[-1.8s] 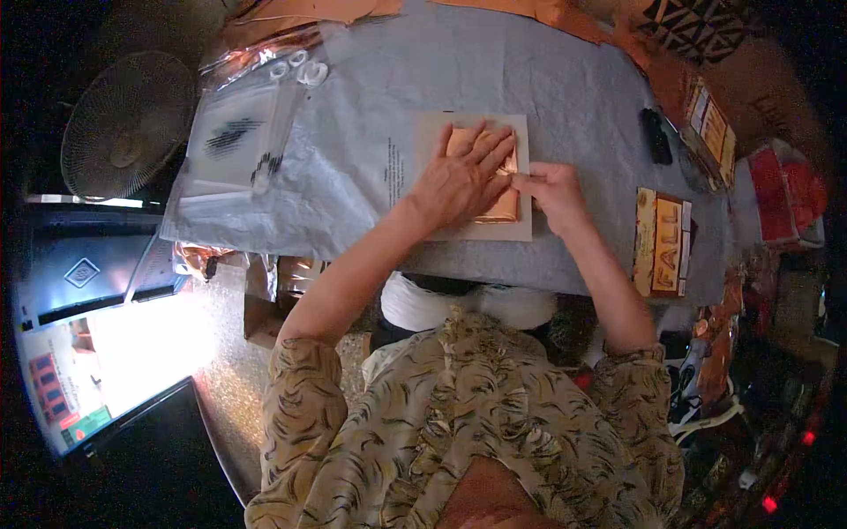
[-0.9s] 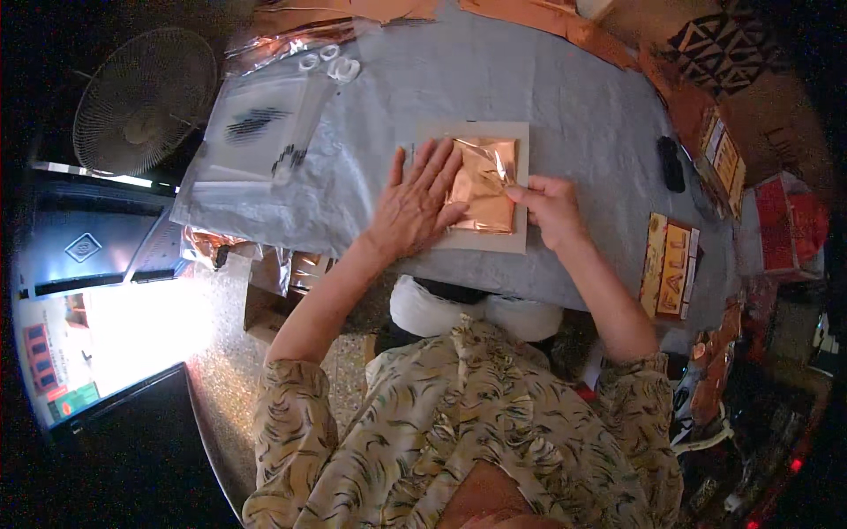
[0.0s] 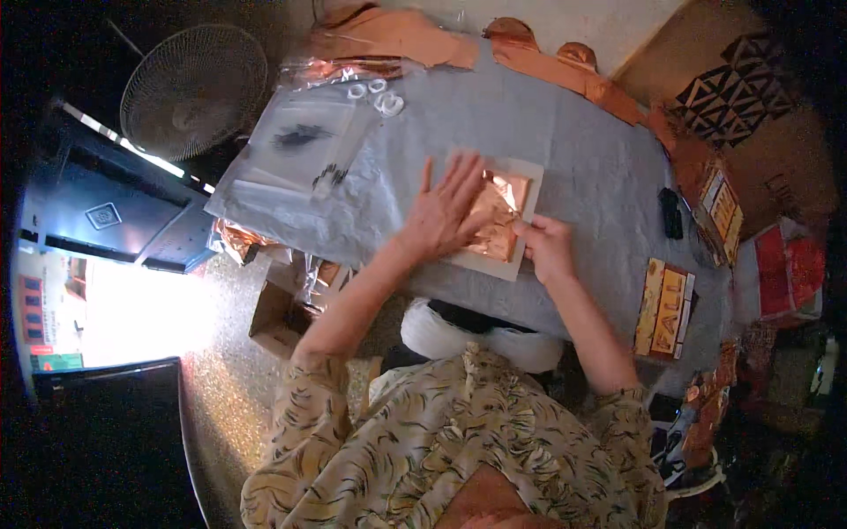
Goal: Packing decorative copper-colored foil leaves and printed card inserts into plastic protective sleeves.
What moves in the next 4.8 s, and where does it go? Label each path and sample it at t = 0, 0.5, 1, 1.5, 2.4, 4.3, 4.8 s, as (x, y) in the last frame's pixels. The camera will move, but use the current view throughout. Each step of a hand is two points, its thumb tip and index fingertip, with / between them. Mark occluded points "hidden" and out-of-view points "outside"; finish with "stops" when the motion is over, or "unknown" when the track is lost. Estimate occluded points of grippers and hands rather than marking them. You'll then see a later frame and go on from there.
folded copper foil on cardboard backing: (492, 214) (497, 219) (497, 221) (539, 218) (525, 227) (519, 231) (515, 232)
clear plastic sleeve with printed warning: (430, 201) (453, 196) (472, 211) (523, 209) (504, 216) (497, 228) (494, 228)
left hand: (484, 212)/(478, 165) (469, 208)/(496, 194) (533, 236)/(541, 208) (455, 181)/(457, 165) (467, 243)/(471, 175) (455, 263)/(477, 178) (458, 257)/(475, 178)
right hand: (514, 222)/(512, 226) (534, 237)/(525, 235) (532, 244)/(522, 237) (569, 230)/(559, 228) (552, 235)/(547, 233) (547, 233)/(544, 238) (560, 233)/(550, 238)

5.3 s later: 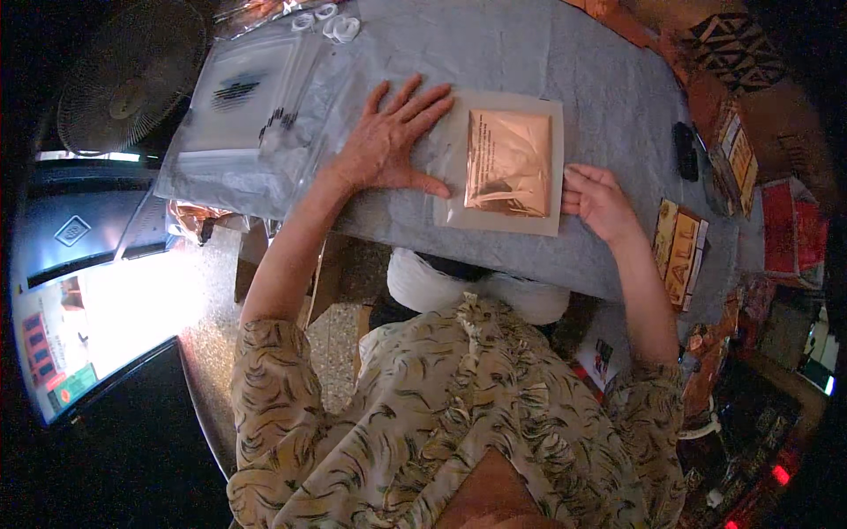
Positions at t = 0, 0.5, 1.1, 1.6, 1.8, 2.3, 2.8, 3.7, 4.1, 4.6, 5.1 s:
folded copper foil on cardboard backing: (510, 163) (508, 164) (508, 168) (509, 168) (510, 167) (507, 164) (505, 180) stops
clear plastic sleeve with printed warning: (484, 159) (483, 159) (483, 161) (483, 160) (483, 162) (482, 159) (486, 178) stops
clear plastic sleeve with printed warning: hidden hidden hidden hidden hidden hidden hidden (314, 26) (326, 47) (359, 75) (410, 229)
right hand: (569, 172)/(554, 170) (565, 176)/(552, 172) (563, 178)/(553, 173) (560, 175)/(552, 172) (559, 175)/(552, 172) (554, 172)/(546, 170) (553, 168)/(558, 150) (356, 36)/(365, 51) (385, 27)/(380, 48) (426, 57)/(394, 79) (520, 180)/(498, 164)

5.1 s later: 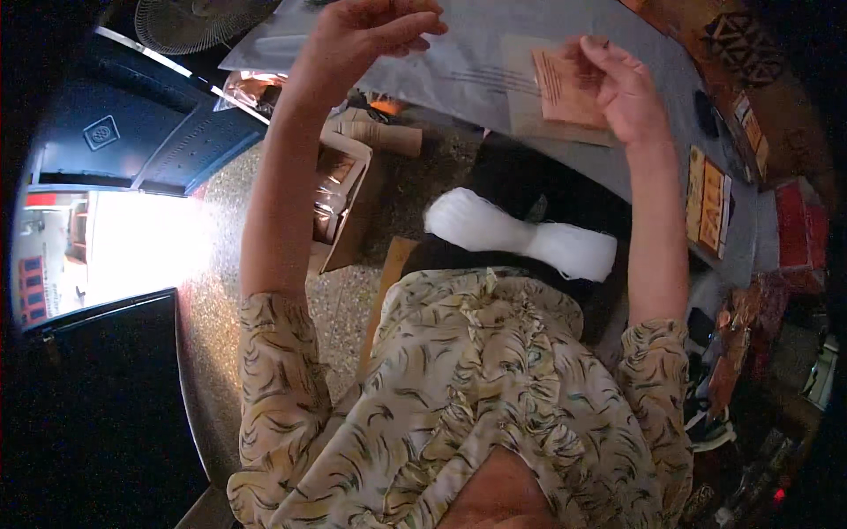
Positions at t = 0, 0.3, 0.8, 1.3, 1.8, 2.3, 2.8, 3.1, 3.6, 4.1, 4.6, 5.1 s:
clear plastic sleeve with printed warning: (503, 77) (655, 121) (548, 186) (608, 215) (679, 149) (640, 127) (659, 147) stops
bunch of yellow FALL printed cards: (752, 132) (752, 132) (752, 132) (752, 132) (752, 132) (752, 132) (752, 132) (752, 132) (753, 131) (753, 130) (751, 132) (765, 162)
left hand: (437, 11)/(441, 11) (358, 27)/(387, 7) outside/(657, 489) (687, 238)/(703, 210) (648, 120)/(642, 117) (642, 88)/(654, 75) (676, 124)/(690, 113) (666, 113)/(678, 103) (659, 111)/(674, 103) (659, 115)/(670, 107) (658, 113)/(669, 105) (654, 107)/(666, 98)
right hand: (594, 49)/(576, 42) (718, 109)/(706, 92) (590, 204)/(580, 206) (623, 200)/(609, 202) (710, 173)/(701, 171) (733, 175)/(739, 171) (735, 176)/(737, 174) (747, 164)/(758, 160) (747, 150)/(751, 142) (749, 149)/(751, 143) (760, 159)/(762, 158) (761, 160)/(760, 168)

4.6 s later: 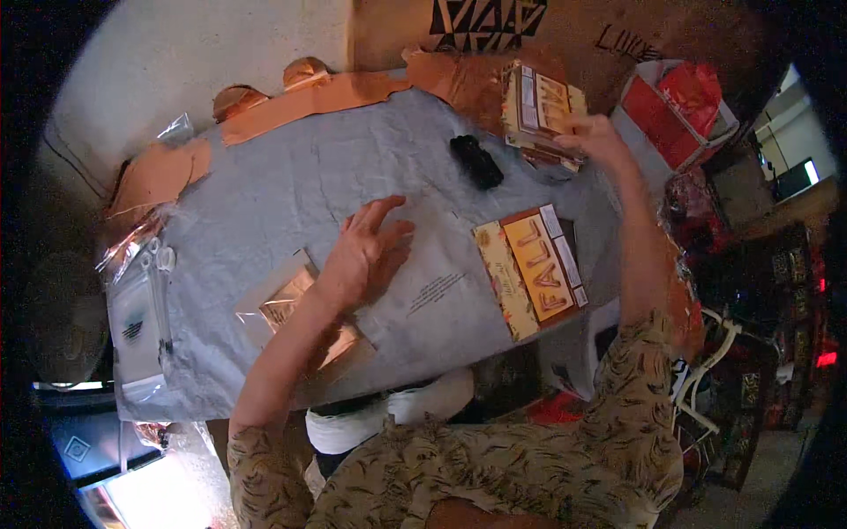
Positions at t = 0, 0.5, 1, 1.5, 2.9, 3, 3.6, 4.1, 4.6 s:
bunch of yellow FALL printed cards: (547, 106) (587, 103) (570, 104) (560, 106) (571, 104) (559, 85) (187, 243) (125, 308) (125, 322)
left hand: (405, 249)/(411, 226) (397, 247)/(402, 223) (410, 255)/(412, 232) (401, 256)/(402, 235) (537, 161)/(531, 119) (515, 139)/(498, 101) (175, 288)/(192, 290) (120, 321)/(126, 316) (194, 376)/(194, 364)
right hand: (574, 131)/(576, 123) (581, 111)/(586, 117) (612, 105)/(615, 120) (602, 122)/(605, 122) (614, 120)/(607, 117) (611, 113)/(600, 109) (283, 240)/(279, 223) (347, 338)/(341, 335) (407, 339)/(402, 329)

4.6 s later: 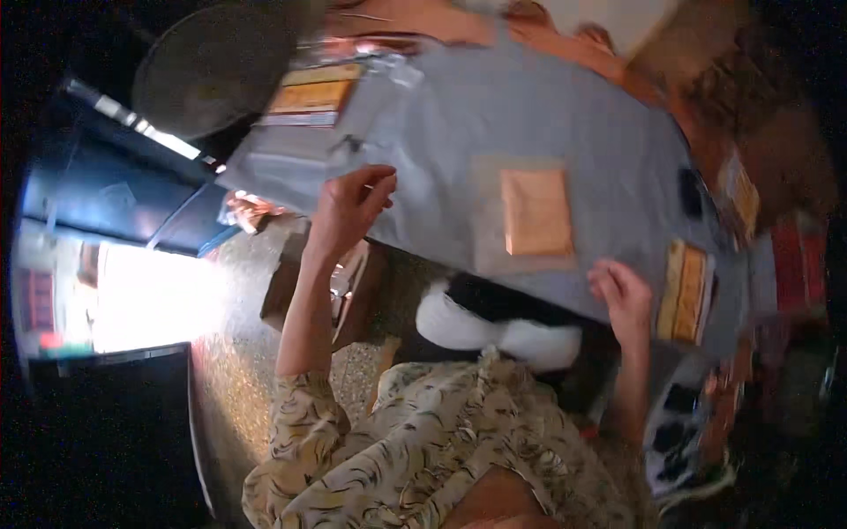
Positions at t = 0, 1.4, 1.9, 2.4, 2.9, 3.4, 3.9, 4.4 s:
folded copper foil on cardboard backing: (536, 212) (520, 214) (520, 215) (515, 216) (503, 220) (505, 214) (540, 203) (548, 220)
clear plastic sleeve with printed warning: (520, 214) (507, 213) (510, 214) (510, 214) (508, 216) (509, 211) (544, 194) (548, 210)
left hand: (391, 181)/(391, 173) (477, 226)/(469, 192) (482, 260)/(469, 180) (484, 270)/(470, 178) (487, 272)/(467, 179) (479, 168)/(468, 134) (495, 141)/(502, 150) (489, 155)/(503, 163)
right hand: (603, 276)/(598, 267) (568, 215)/(561, 211) (565, 215)/(562, 210) (552, 204)/(552, 209) (538, 210)/(539, 216) (558, 199)/(552, 201) (602, 162)/(613, 146) (612, 187)/(604, 177)

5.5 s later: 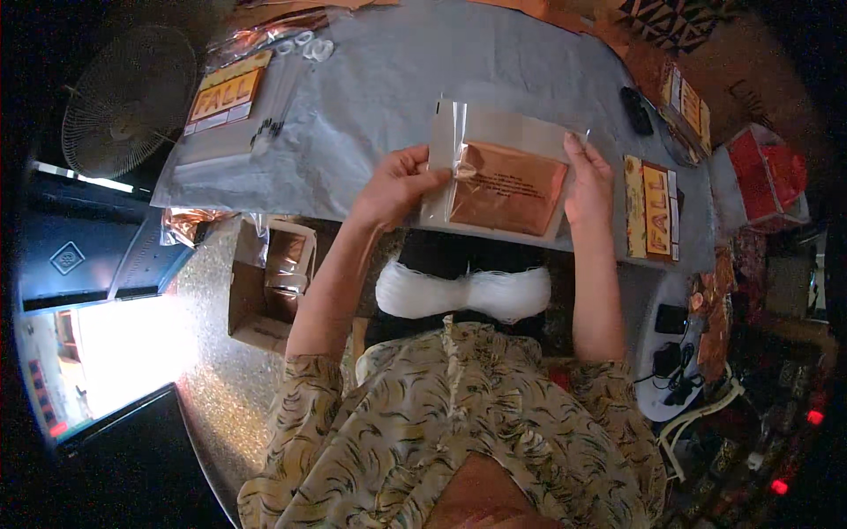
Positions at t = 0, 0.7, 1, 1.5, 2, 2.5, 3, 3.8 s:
folded copper foil on cardboard backing: (507, 186) (481, 201) (483, 225) (504, 272) (484, 270) (412, 170) (443, 148) (443, 148)
clear plastic sleeve with printed warning: (504, 176) (478, 192) (480, 215) (499, 264) (486, 264) (410, 161) (440, 141) (440, 141)
clear plastic sleeve with printed warning: (589, 171) (589, 171) (589, 171) (589, 171) (589, 171) (589, 171) (589, 171) (583, 128)
left hand: (450, 174)/(459, 163) (421, 111)/(441, 111) (413, 141)/(437, 143) (476, 201)/(495, 201) (484, 230)/(495, 226) (353, 90)/(361, 92) (548, 168)/(537, 121) (542, 149)/(535, 133)
right hand: (570, 139)/(564, 132) (544, 147)/(534, 141) (553, 164)/(538, 153) (514, 211)/(519, 193) (518, 219)/(526, 213) (576, 294)/(573, 288) (564, 349)/(560, 343) (565, 280)/(554, 282)

